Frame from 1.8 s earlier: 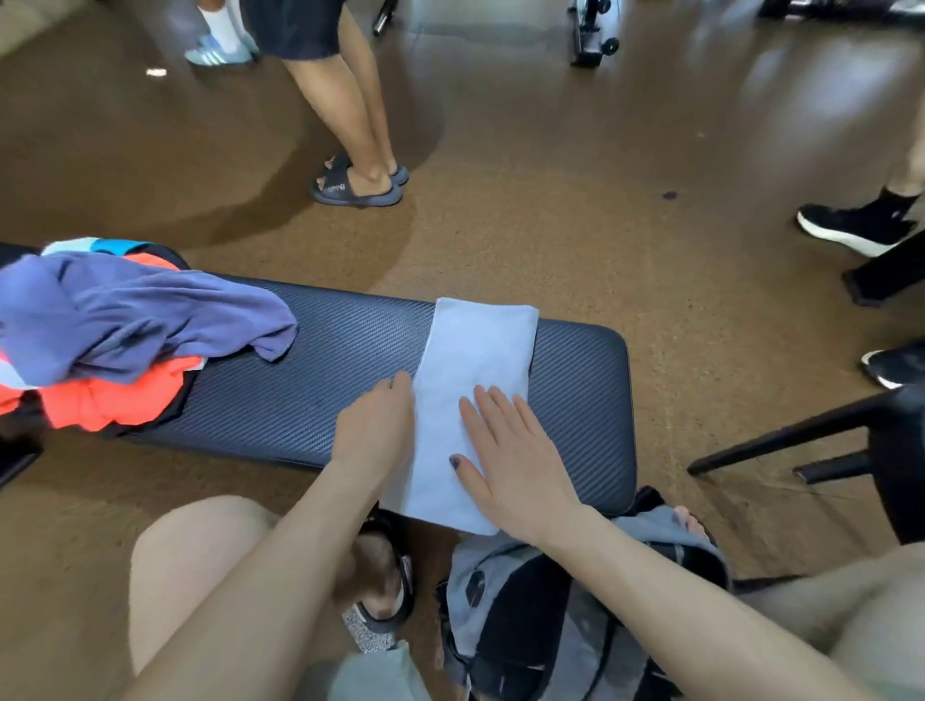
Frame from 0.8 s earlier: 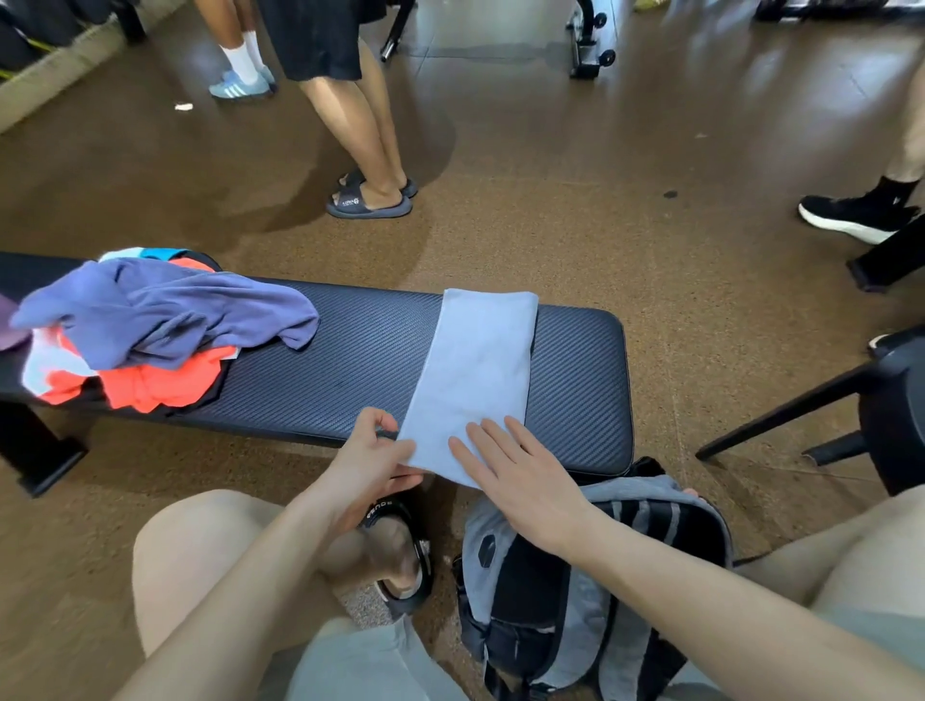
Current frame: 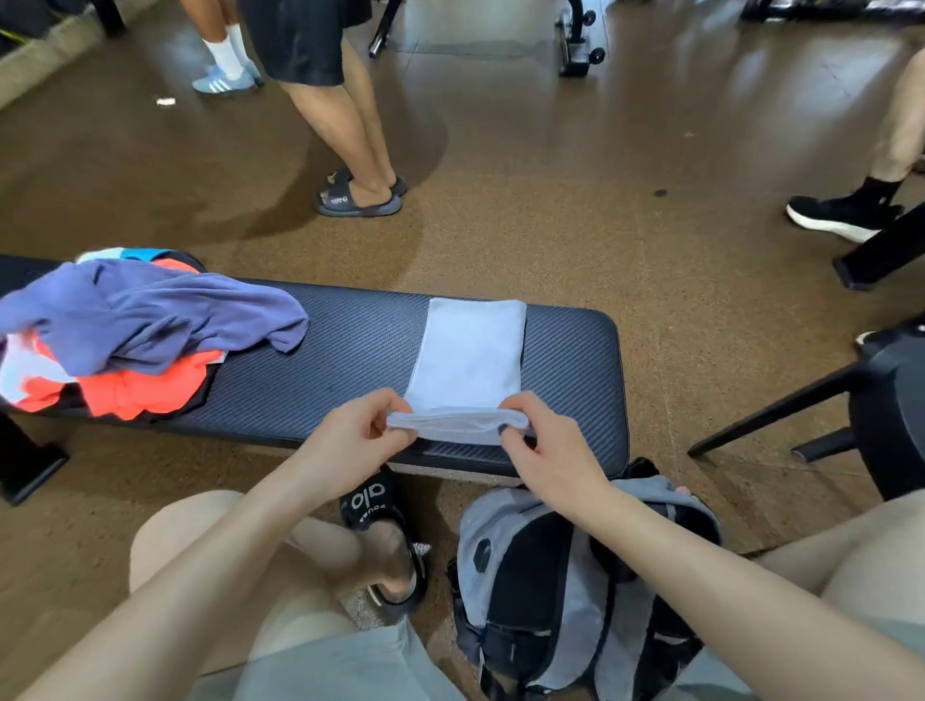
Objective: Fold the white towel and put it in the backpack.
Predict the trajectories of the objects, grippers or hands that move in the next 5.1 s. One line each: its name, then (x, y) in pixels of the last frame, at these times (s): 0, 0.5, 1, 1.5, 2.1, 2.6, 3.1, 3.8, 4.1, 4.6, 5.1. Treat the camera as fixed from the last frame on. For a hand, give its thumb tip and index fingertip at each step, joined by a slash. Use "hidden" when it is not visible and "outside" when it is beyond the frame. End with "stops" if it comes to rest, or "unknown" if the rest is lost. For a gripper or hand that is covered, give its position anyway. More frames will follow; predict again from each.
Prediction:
white towel: (465, 377) (468, 373) (469, 374) (468, 377) (471, 369) (473, 359) (477, 356) (472, 345) (480, 400) (482, 400) (555, 416)
left hand: (412, 433)/(408, 431) (426, 382)/(414, 413) (427, 398)/(394, 424) (427, 400)/(403, 405) (445, 443)/(441, 405) (437, 377)/(430, 374) (433, 379)/(434, 364) (441, 391)/(443, 377) (437, 397)/(425, 406) (451, 407)/(447, 387) (543, 440)/(561, 421)
right hand: (503, 426)/(496, 427) (516, 385)/(527, 412) (515, 402)/(525, 425) (521, 419)/(519, 408) (520, 420)/(522, 419) (517, 359)/(525, 363) (520, 358)/(530, 356) (518, 383)/(510, 366) (519, 389)/(506, 378) (505, 373)/(527, 365) (546, 408)/(535, 398)

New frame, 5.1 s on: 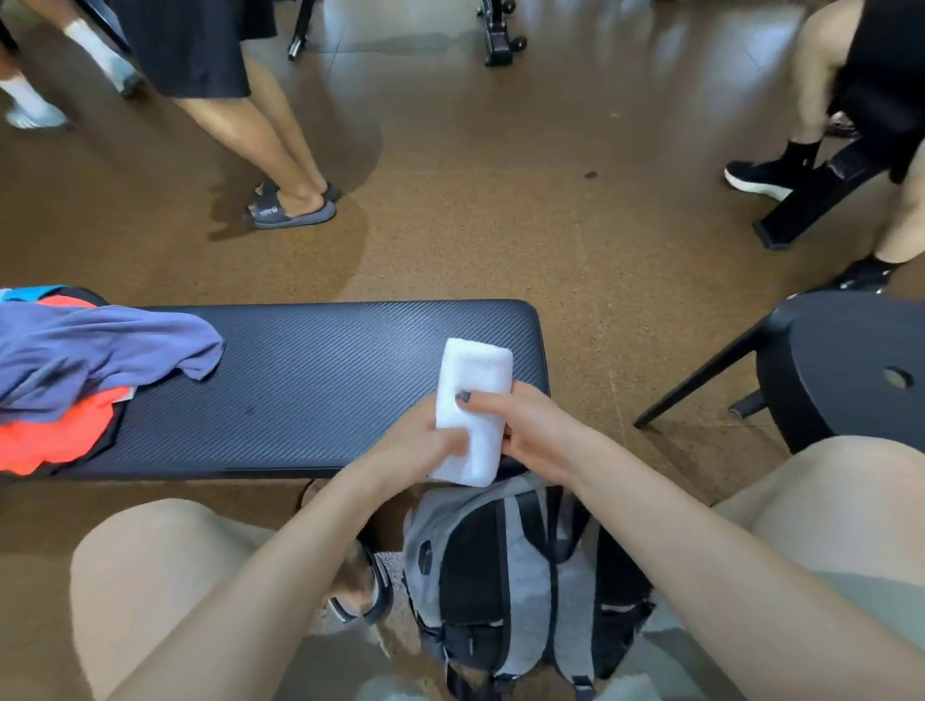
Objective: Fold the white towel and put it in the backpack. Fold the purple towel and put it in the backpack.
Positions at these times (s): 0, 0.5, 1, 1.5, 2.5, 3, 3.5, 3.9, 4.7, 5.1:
white towel: (471, 411) (598, 401) (579, 442) (486, 558) (481, 566) hidden hidden hidden hidden hidden
gray and black backpack: (520, 581) (535, 573) (535, 601) (522, 620) (511, 605) (534, 567) stops
purple towel: (84, 353) (84, 353) (84, 353) (84, 353) (84, 353) (84, 353) (84, 353) (32, 351) (362, 380) (373, 353)
left hand: (461, 437)/(477, 415) (531, 522)/(521, 459) (544, 558)/(521, 596) (520, 671)/(484, 653) (469, 611)/(457, 593) (305, 415)/(301, 406) (213, 382)/(194, 347) (212, 346)/(214, 350) (299, 312)/(291, 358) (284, 284)/(274, 318)
right hand: (459, 405)/(453, 395) (590, 394)/(604, 363) (573, 449)/(583, 401) (508, 568)/(495, 545) (508, 574)/(480, 538) (383, 411)/(376, 414) (256, 380)/(250, 349) (282, 360)/(277, 334) (442, 348)/(444, 342) (479, 287)/(477, 291)

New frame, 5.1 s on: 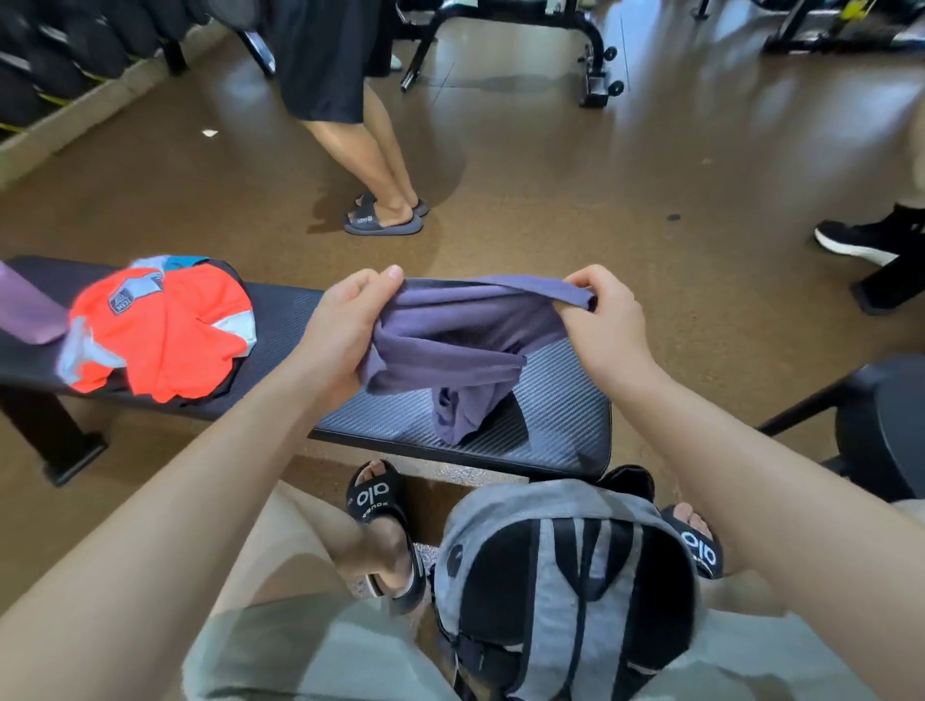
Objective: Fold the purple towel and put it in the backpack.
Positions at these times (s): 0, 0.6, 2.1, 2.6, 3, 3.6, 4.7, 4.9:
purple towel: (462, 340) (506, 377) (508, 325) (514, 364) (510, 396) (526, 388) (542, 354) (540, 365)
left hand: (405, 270)/(393, 296) (463, 338)/(445, 258) (371, 330)/(356, 296) (471, 280)/(455, 293) (484, 277)/(477, 272) (513, 336)/(487, 332) (545, 352)/(528, 297) (541, 304)/(508, 287)
right hand: (562, 297)/(560, 300) (503, 274)/(502, 285) (554, 241)/(571, 267) (528, 276)/(540, 295) (517, 286)/(495, 283) (555, 247)/(529, 245) (568, 227)/(541, 219) (562, 231)/(537, 222)

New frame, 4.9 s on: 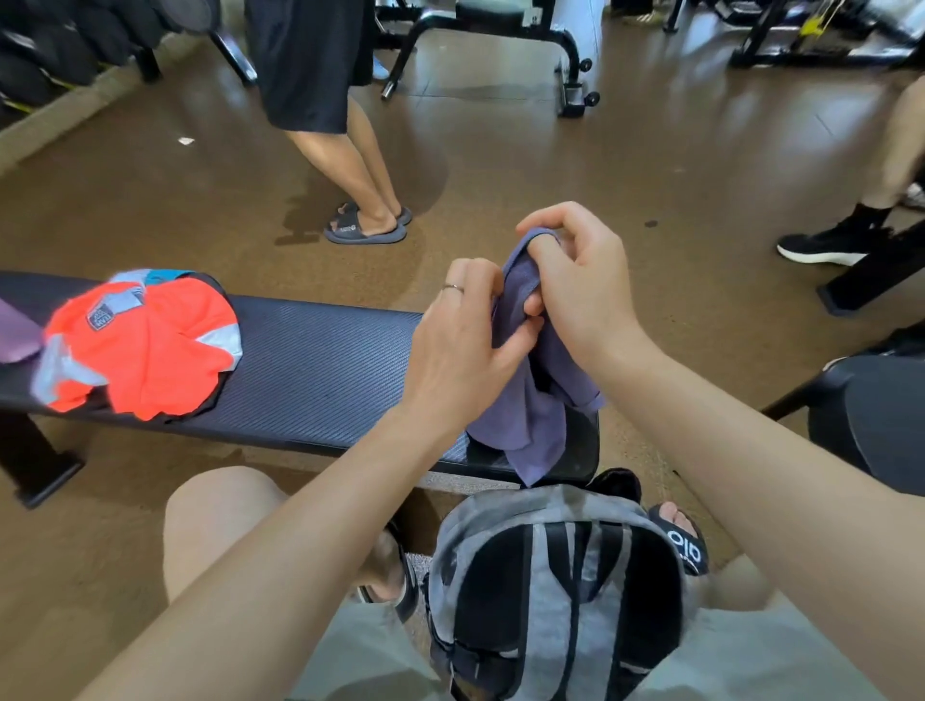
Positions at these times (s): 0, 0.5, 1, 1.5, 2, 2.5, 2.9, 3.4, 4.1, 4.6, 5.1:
purple towel: (530, 376) (530, 379) (533, 380) (530, 347) (481, 325) (448, 385) (480, 395) (502, 409) (484, 404) (488, 411) (487, 412)
left hand: (530, 316)/(498, 300) (513, 318)/(502, 321) (530, 337)/(502, 340) (485, 364)/(473, 378) (397, 288)/(383, 292) (466, 308)/(468, 301) (446, 325)/(440, 314) (465, 359)/(470, 332) (475, 319)/(440, 318) (470, 329)/(444, 311) (467, 356)/(452, 354)
right hand: (549, 247)/(525, 238) (531, 253)/(509, 253) (526, 254)/(508, 252) (566, 210)/(543, 207) (633, 213)/(611, 216) (478, 357)/(456, 302) (512, 333)/(492, 336) (511, 329)/(481, 324) (509, 345)/(477, 307) (496, 332)/(486, 322) (502, 314)/(494, 295)

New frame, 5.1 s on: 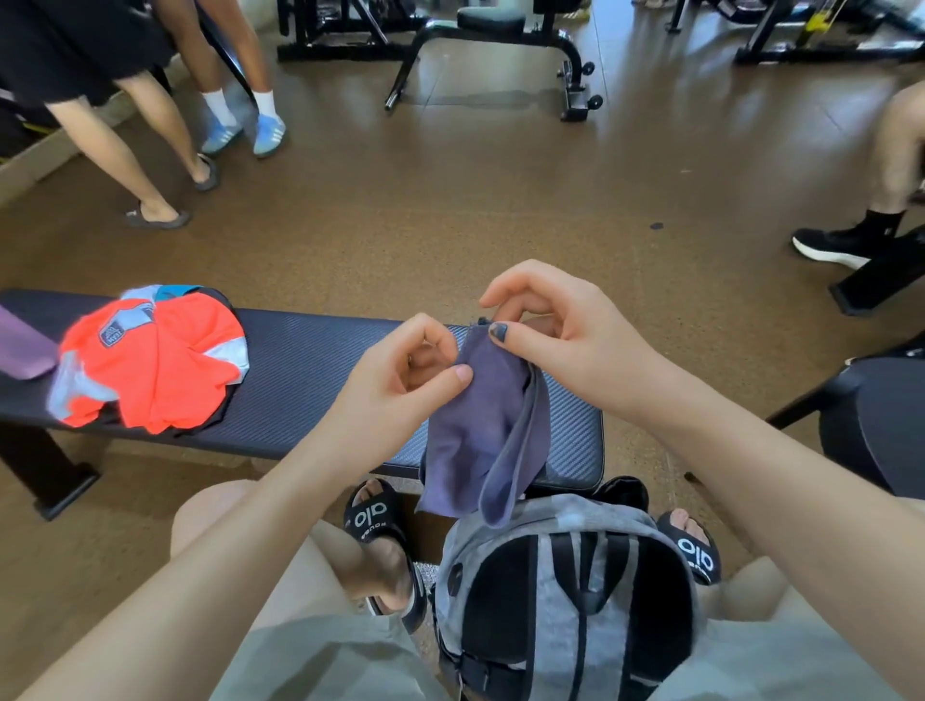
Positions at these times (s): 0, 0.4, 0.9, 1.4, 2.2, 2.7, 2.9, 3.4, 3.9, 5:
purple towel: (486, 426) (487, 433) (480, 439) (483, 443) (500, 386) (456, 319) (447, 314) (463, 351) (467, 355) (472, 392)
left hand: (465, 371)/(449, 369) (480, 365)/(480, 361) (479, 366)/(484, 360) (472, 390)/(472, 385) (387, 400)/(344, 410) (318, 268)/(287, 278) (321, 284)/(272, 293) (317, 310)/(304, 304) (314, 314)/(316, 308) (371, 471)/(366, 457)
right hand: (499, 329)/(489, 310) (514, 339)/(498, 326) (512, 350)/(506, 348) (519, 344)/(513, 340) (615, 272)/(585, 274) (643, 210)/(612, 204) (624, 226)/(593, 230) (626, 258)/(604, 258) (615, 268)/(607, 268) (578, 469)/(577, 467)

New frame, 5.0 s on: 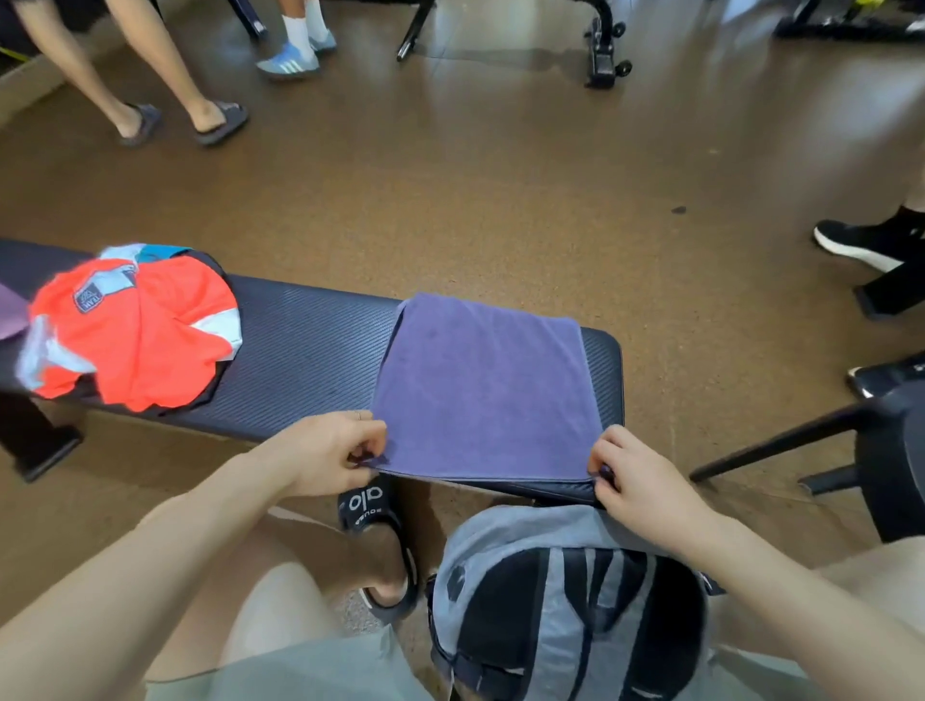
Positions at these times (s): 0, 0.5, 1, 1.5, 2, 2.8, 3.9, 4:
left hand: (373, 470)/(367, 454) (371, 319)/(398, 288) (410, 308)/(408, 302) (385, 299)/(381, 291) (397, 296)/(393, 290) (379, 302)/(382, 298) (405, 381)/(384, 364) (403, 424)/(370, 407)
right hand: (597, 481)/(597, 480) (521, 329)/(530, 307) (520, 330)/(534, 316) (520, 329)/(535, 315) (520, 329)/(535, 315) (520, 329)/(535, 316) (565, 392)/(577, 361) (585, 424)/(596, 406)

